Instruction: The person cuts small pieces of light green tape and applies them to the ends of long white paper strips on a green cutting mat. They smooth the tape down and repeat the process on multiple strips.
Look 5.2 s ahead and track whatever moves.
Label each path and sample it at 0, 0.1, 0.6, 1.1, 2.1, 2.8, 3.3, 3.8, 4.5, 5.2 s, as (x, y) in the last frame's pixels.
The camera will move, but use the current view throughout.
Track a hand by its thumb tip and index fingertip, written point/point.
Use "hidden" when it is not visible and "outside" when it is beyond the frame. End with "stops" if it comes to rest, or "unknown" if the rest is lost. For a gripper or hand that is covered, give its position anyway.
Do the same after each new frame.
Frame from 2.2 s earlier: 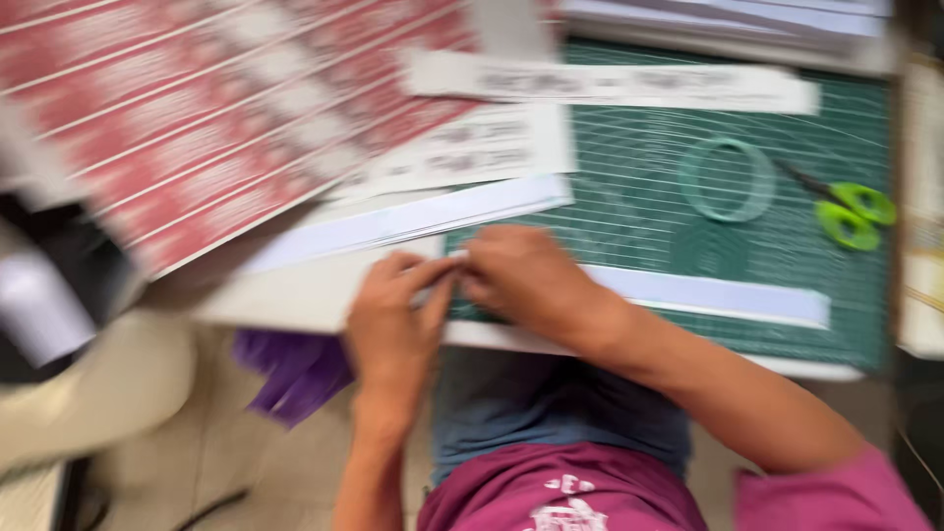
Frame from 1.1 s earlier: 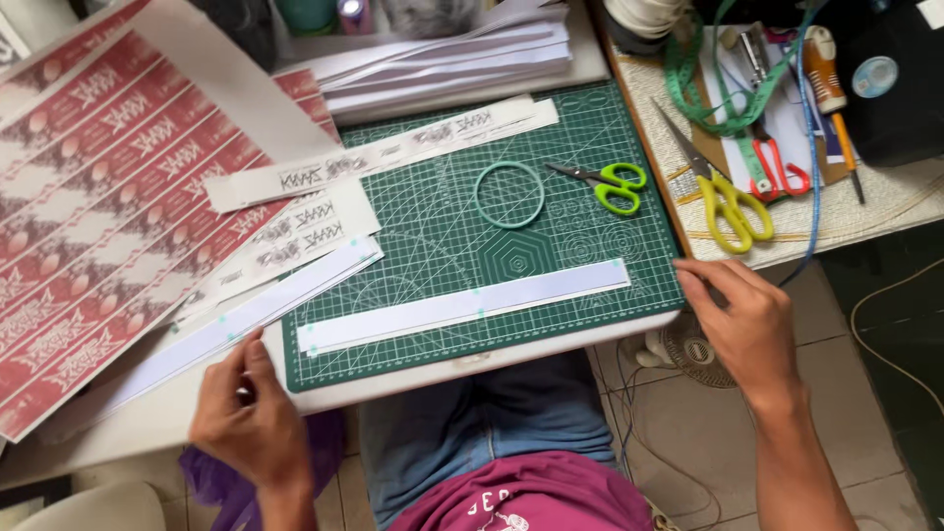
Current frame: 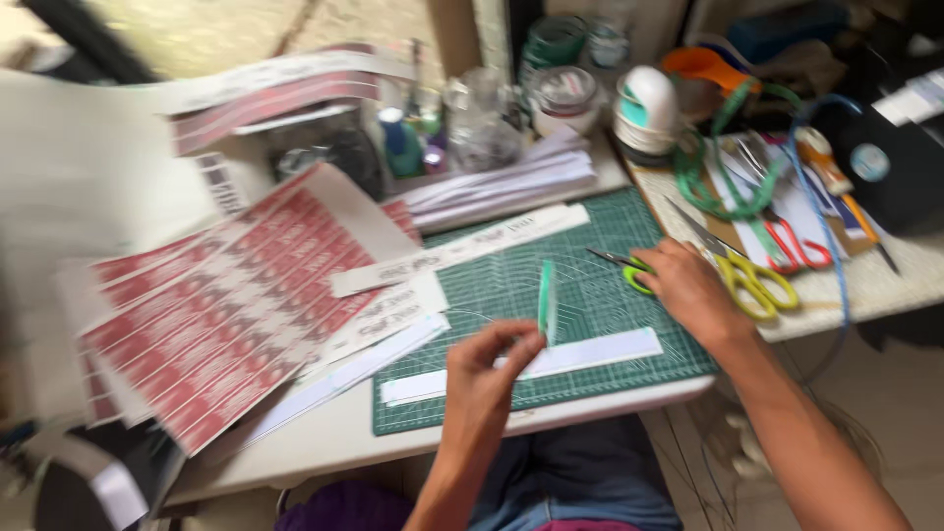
light green tape roll: (547, 302) (542, 329) (536, 371) (534, 383) (523, 449) (526, 453) (527, 459) (530, 486) (521, 508) (524, 494)
left hand: (539, 341)/(543, 333) (525, 363)/(535, 354) (486, 399)/(504, 399) (483, 405)/(499, 401) (568, 490)/(502, 368) (547, 458)/(505, 394) (550, 475)/(505, 393) (560, 522)/(526, 434) outside/(534, 446) (531, 527)/(516, 422)
right hand: (637, 276)/(631, 252) (631, 271)/(630, 246) (608, 395)/(580, 385) (586, 433)/(564, 413) (554, 500)/(564, 484) (534, 474)/(539, 446) (548, 477)/(548, 457) (546, 463)/(553, 453) (536, 459)/(536, 449) (643, 284)/(630, 260)

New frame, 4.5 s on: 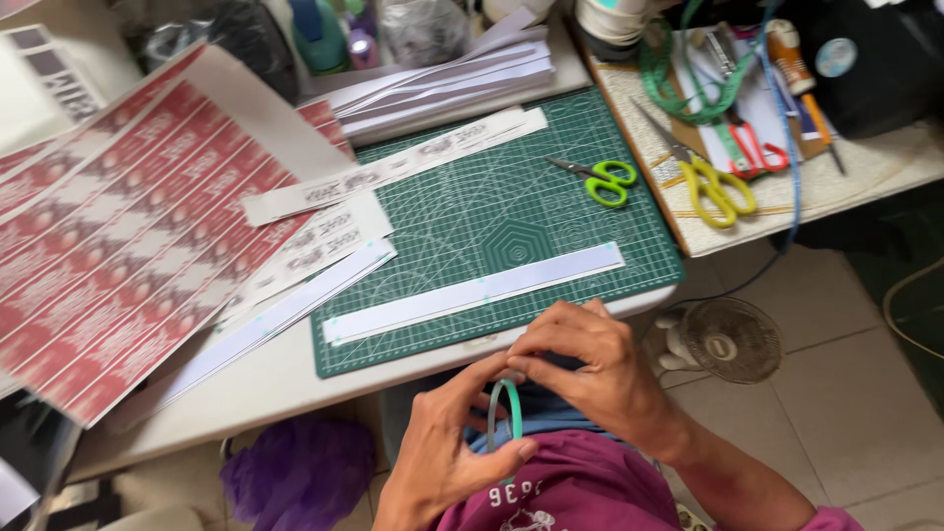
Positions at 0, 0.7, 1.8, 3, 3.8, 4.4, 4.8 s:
light green tape roll: (504, 416) (520, 400) (515, 415) (491, 379) (557, 173) stops
small green-handled scissors: (597, 177) (604, 176) (591, 368) (598, 172) (605, 176) stops
left hand: (531, 449)/(514, 355) (522, 434)/(495, 332) (525, 453)/(507, 346) (512, 402)/(429, 304) (544, 380)/(482, 288) (568, 389)/(523, 297) (598, 381)/(576, 295)
right hand: (520, 366)/(520, 356) (610, 181)/(598, 155) (626, 414)/(554, 365) (602, 192)/(595, 184) (548, 257)/(540, 247) (562, 309)/(568, 290) (601, 324)/(617, 303)

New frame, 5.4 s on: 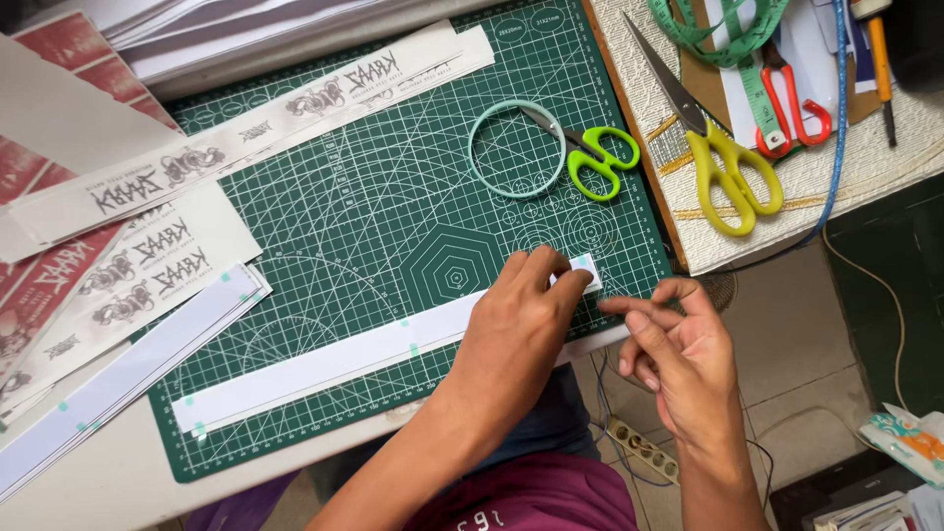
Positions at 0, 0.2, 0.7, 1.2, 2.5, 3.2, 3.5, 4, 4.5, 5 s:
long white paper strip: (395, 342) (397, 340) (395, 341) (394, 341) (393, 342) (389, 351) (393, 340) (412, 323) (478, 293) (580, 315)
left hand: (554, 313)/(583, 274) (551, 314)/(585, 271) (578, 273)/(574, 261) (587, 271)/(574, 265) (582, 262)/(573, 255) (588, 312)/(577, 291) (574, 478)/(569, 443) (550, 500)/(544, 476) (363, 392)/(344, 348) (392, 347)/(383, 330)
right hand: (638, 316)/(655, 298) (640, 314)/(658, 296) (639, 314)/(656, 298) (642, 310)/(655, 296) (621, 322)/(598, 287) (610, 282)/(591, 242) (602, 279)/(592, 246) (601, 262)/(611, 242) (686, 264)/(726, 213) (775, 254)/(795, 186)

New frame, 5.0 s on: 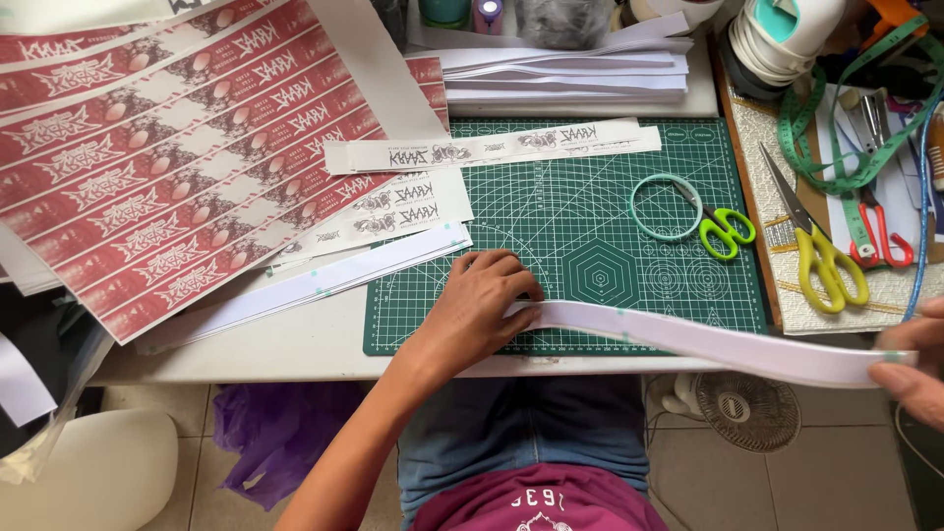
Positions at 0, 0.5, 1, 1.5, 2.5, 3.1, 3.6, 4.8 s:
long white paper strip: (686, 336) (564, 286) (538, 307) (540, 308) (519, 310) stops
left hand: (538, 312)/(535, 298) (413, 299)/(424, 286) (415, 350)/(438, 317) (595, 375)/(601, 347) (701, 384)/(665, 310) (709, 390)/(669, 310) (707, 391)/(668, 312) (700, 402)/(667, 310)
right hand: (853, 357)/(876, 304) (714, 303)/(708, 283) (701, 335)/(680, 311) (734, 317)/(725, 296) (704, 315)/(681, 284) (699, 309)/(684, 292) (701, 299)/(681, 274) (715, 360)/(695, 327)

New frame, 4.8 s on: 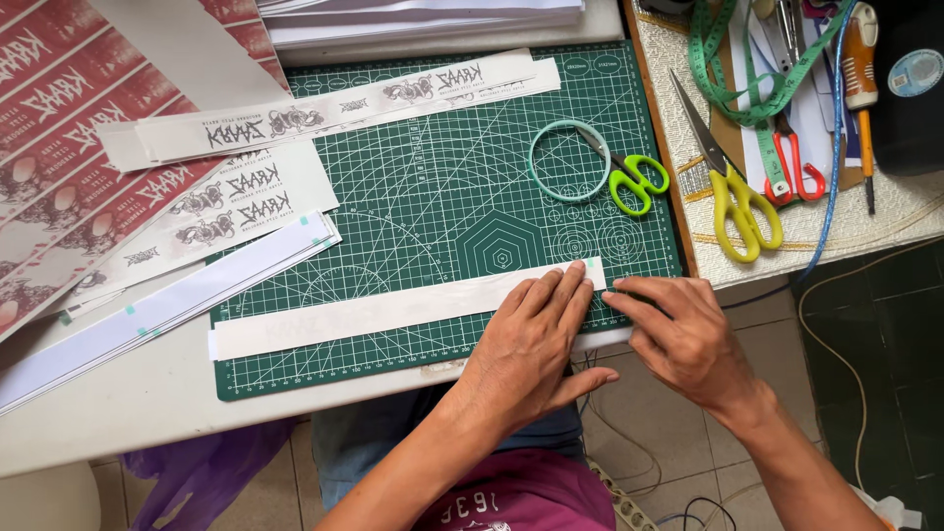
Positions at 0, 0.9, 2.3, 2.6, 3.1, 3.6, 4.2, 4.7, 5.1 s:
long white paper strip: (410, 307) (409, 308) (416, 304) (438, 297) (431, 300) (422, 299) stops
left hand: (618, 379)/(580, 280) (622, 383)/(582, 282) (620, 386)/(584, 280) (631, 339)/(595, 268) (463, 371)/(426, 306) (485, 399)/(428, 307) (487, 397)/(431, 306) (486, 407)/(425, 314) (481, 406)/(427, 317)
right hand: (633, 325)/(610, 294) (605, 293)/(608, 277) (625, 313)/(614, 280) (619, 295)/(615, 275) (508, 289)/(496, 268) (473, 297)/(446, 273) (476, 285)/(451, 266) (479, 313)/(442, 294) (497, 344)/(461, 322)

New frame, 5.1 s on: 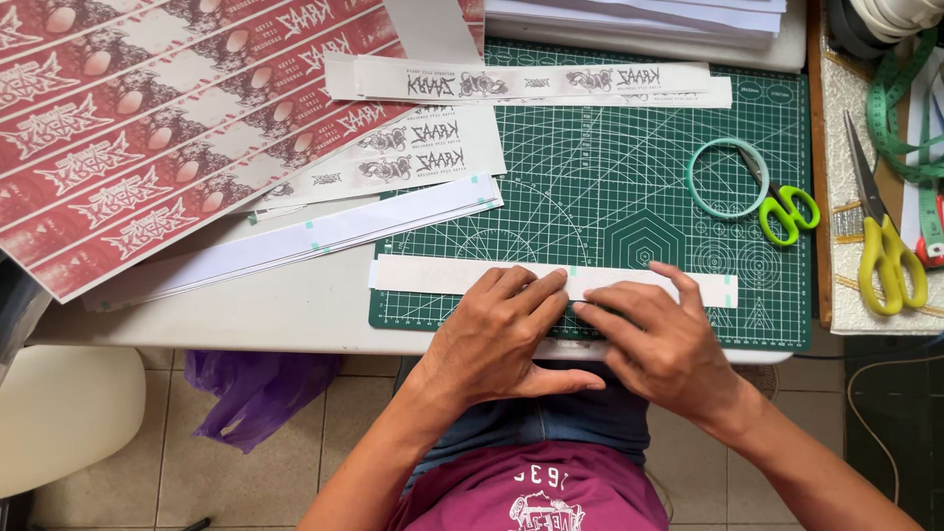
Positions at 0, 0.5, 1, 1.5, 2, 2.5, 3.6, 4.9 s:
left hand: (597, 387)/(556, 294) (598, 389)/(557, 298) (601, 391)/(558, 293) (602, 391)/(557, 293) (600, 379)/(559, 293) (472, 348)/(418, 281) (445, 358)/(381, 270) (445, 358)/(381, 271)
right hand: (608, 336)/(582, 307) (582, 317)/(586, 299) (581, 300)/(582, 285) (589, 306)/(579, 280) (594, 314)/(580, 285) (563, 281)/(557, 254) (427, 261)/(406, 243) (423, 272)/(386, 245)

